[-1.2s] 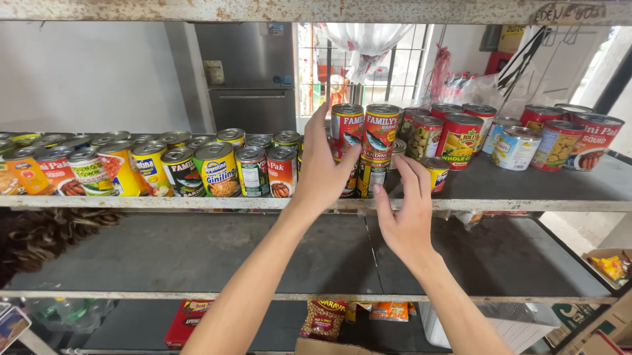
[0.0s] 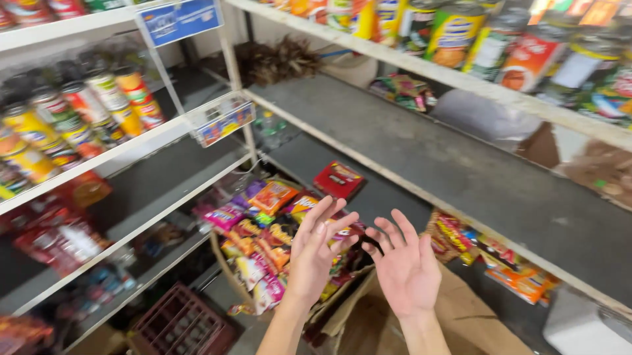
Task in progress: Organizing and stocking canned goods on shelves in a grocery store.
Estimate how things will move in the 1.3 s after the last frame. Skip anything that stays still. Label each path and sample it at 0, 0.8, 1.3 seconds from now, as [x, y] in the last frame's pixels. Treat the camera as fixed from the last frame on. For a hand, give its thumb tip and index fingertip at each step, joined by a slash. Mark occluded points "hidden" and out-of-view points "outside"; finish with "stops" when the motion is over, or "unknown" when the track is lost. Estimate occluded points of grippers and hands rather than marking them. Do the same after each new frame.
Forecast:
left hand: [321, 224]/[330, 199] outside/[41, 344] outside
right hand: [430, 235]/[396, 212] [202, 318]/[176, 304] [111, 317]/[81, 321]

